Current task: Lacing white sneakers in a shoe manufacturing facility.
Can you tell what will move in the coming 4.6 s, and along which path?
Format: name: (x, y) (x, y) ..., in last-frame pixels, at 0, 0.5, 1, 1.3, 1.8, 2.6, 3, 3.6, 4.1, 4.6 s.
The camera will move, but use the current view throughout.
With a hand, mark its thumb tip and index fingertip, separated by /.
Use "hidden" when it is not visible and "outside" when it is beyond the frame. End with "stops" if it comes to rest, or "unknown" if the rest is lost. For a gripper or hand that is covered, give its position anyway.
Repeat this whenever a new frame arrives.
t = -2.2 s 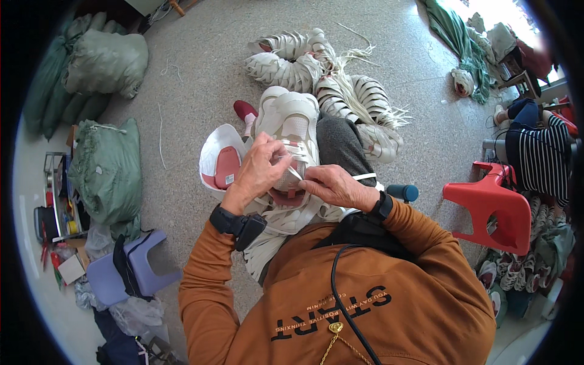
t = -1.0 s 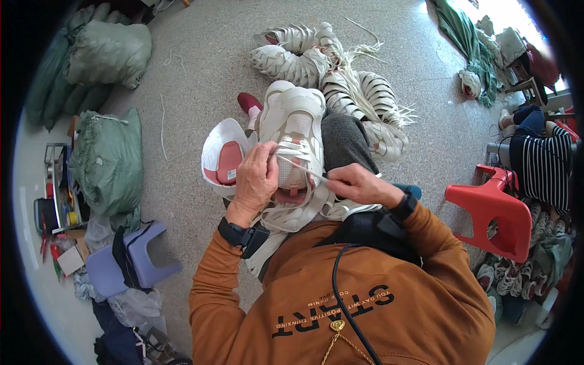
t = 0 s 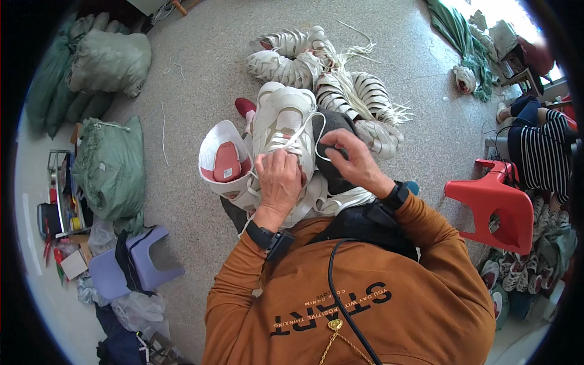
white sneaker upper with pink lining: (287, 141) (289, 140) (291, 142) (291, 144) (292, 140) (289, 143) (291, 142) (289, 143) (293, 144) (293, 164)
flat white shoelace: (308, 128) (283, 150) (337, 148) (315, 153) (308, 145) (307, 145) (313, 152) (311, 158) (299, 161) (276, 171)
left hand: (295, 165)/(294, 159) (259, 164)/(268, 150) (279, 183)/(279, 173) (286, 166)/(287, 156) (287, 168)/(290, 157) (292, 168)/(293, 159) (292, 166)/(292, 157) (292, 158)/(294, 153) (293, 162)/(294, 154) (286, 157)/(288, 155)
right hand: (329, 152)/(325, 142) (286, 144)/(277, 149) (471, 125)/(467, 120) (354, 149)/(348, 150) (308, 161)/(310, 158) (311, 159)/(309, 156) (324, 157)/(320, 153) (314, 194)/(324, 194) (305, 175)/(308, 180) (213, 163)/(226, 172)

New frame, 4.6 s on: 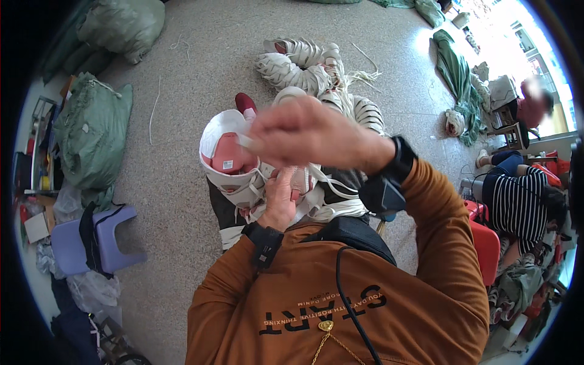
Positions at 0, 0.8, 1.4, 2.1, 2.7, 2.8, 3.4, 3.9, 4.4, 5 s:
white sneaker upper with pink lining: (294, 169) (300, 150) (298, 149) (300, 135) (296, 147) (294, 147) (303, 147) stops
flat white shoelace: (315, 172) (300, 165) (298, 154) (284, 157) (296, 153) (294, 156) (322, 168) (310, 160) (306, 159) (299, 152)
left hand: (290, 161)/(290, 159) (296, 168)/(298, 160) (294, 168)/(297, 160) (293, 166)/(291, 158) (293, 164)/(294, 160) (290, 166)/(295, 163) (286, 163)/(291, 156) (284, 165)/(291, 159) (282, 170)/(289, 165) (289, 157)/(289, 150)
right hand: (253, 149)/(258, 161) (329, 184)/(330, 187) (310, 149)/(310, 150) (299, 159)/(301, 155) (304, 168)/(315, 162) (303, 175)/(308, 170) (387, 182)/(390, 186) (325, 159)/(323, 156) (308, 150)/(310, 146) (311, 158)/(312, 153)

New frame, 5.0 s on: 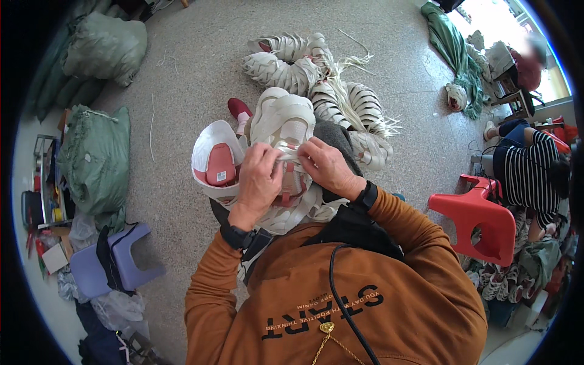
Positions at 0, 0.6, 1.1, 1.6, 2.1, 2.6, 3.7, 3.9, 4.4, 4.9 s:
flat white shoelace: (288, 154) (286, 156) (284, 156) (289, 159) (291, 165) (297, 168) (288, 169) (291, 180) (297, 175) (294, 168)
left hand: (279, 161)/(278, 154) (271, 165)/(272, 153) (271, 162)/(272, 153) (268, 163)/(272, 151) (274, 167)/(279, 150) (297, 176)/(297, 168) (280, 170)/(284, 169) (282, 194)/(288, 187) (295, 174)/(290, 168) (287, 177)/(287, 174)
right hand: (303, 159)/(303, 153) (304, 158)/(305, 150) (295, 164)/(295, 152) (312, 165)/(315, 160) (311, 177)/(312, 172) (312, 171)/(312, 169) (300, 175)/(309, 168) (302, 177)/(312, 169) (303, 175)/(312, 162) (304, 174)/(310, 160)

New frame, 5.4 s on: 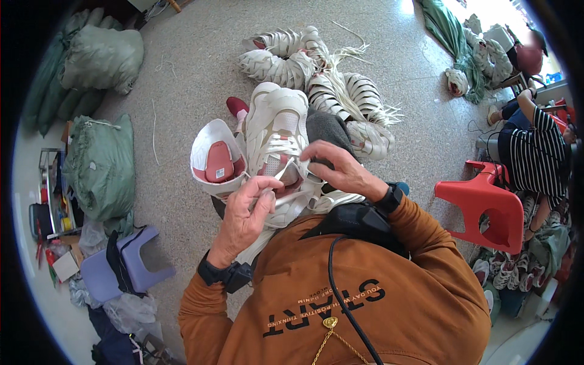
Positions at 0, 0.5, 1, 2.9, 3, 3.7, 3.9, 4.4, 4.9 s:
white sneaker upper with pink lining: (283, 143) (281, 145) (282, 146) (282, 143) (283, 142) (284, 131) (282, 135) (281, 144) (285, 142)
flat white shoelace: (287, 164) (309, 154) (307, 157) (292, 154) (292, 153) (281, 140) (236, 155) (276, 160) (284, 156)
left hand: (271, 193)/(278, 184) (269, 200)/(271, 190) (277, 171)/(277, 161) (283, 165)/(283, 158) (285, 165)/(284, 158) (284, 187)/(286, 178) (253, 169)/(256, 165) (193, 177)/(196, 173) (152, 168)/(154, 164)
right hand: (311, 180)/(301, 169) (409, 108)/(407, 114) (404, 132)/(398, 124) (294, 159)/(298, 157) (293, 159)/(296, 156) (167, 170)/(174, 166) (230, 141)/(232, 130) (327, 171)/(334, 180) (417, 137)/(419, 150)

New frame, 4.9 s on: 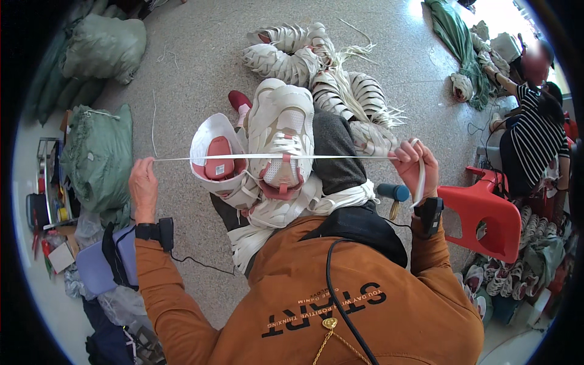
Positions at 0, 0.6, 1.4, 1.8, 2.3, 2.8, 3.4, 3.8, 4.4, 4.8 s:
flat white shoelace: (285, 156) (301, 154) (283, 157) (283, 156) (285, 157) (283, 165) (297, 169) (294, 158) (287, 154) (291, 152)
left hand: (148, 163)/(150, 159) (283, 185)/(282, 178) (297, 174)/(294, 164) (303, 175)/(299, 163) (296, 171)/(298, 162) (250, 198)/(250, 196) (292, 162)/(292, 156) (290, 158)/(291, 155) (273, 162)/(275, 154) (285, 155)/(279, 154)
right hand: (421, 142)/(422, 156) (447, 117)/(439, 114) (308, 167)/(308, 165) (308, 166)/(310, 164) (305, 179)/(312, 167) (303, 171)/(307, 155) (312, 189)/(311, 185) (304, 163)/(300, 157) (303, 167)/(307, 168) (304, 161)/(308, 168)

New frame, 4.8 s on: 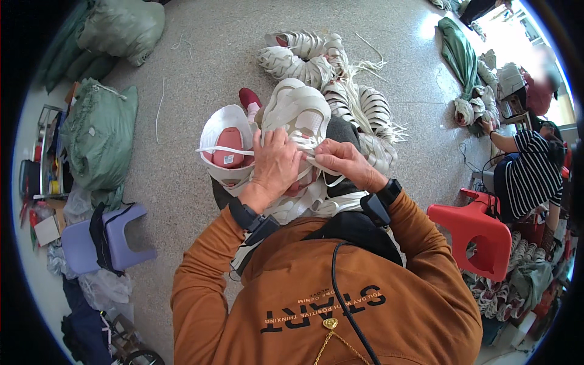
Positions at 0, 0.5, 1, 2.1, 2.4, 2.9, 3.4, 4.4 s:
flat white shoelace: (305, 151) (285, 151) (300, 156) (289, 163) (287, 169) (306, 153) (302, 144) (304, 143)
left hand: (300, 151)/(293, 150) (237, 134)/(247, 141) (298, 176)/(294, 171) (245, 194)/(242, 195) (206, 228)/(202, 227) (289, 161)/(291, 151) (260, 157)/(266, 146) (281, 146)/(281, 145)
right hand: (317, 160)/(319, 167) (315, 156)/(320, 163) (338, 171)/(338, 172) (308, 173)/(314, 163) (314, 170)/(318, 159) (322, 167)/(324, 151) (346, 128)/(343, 125) (308, 169)/(297, 160)

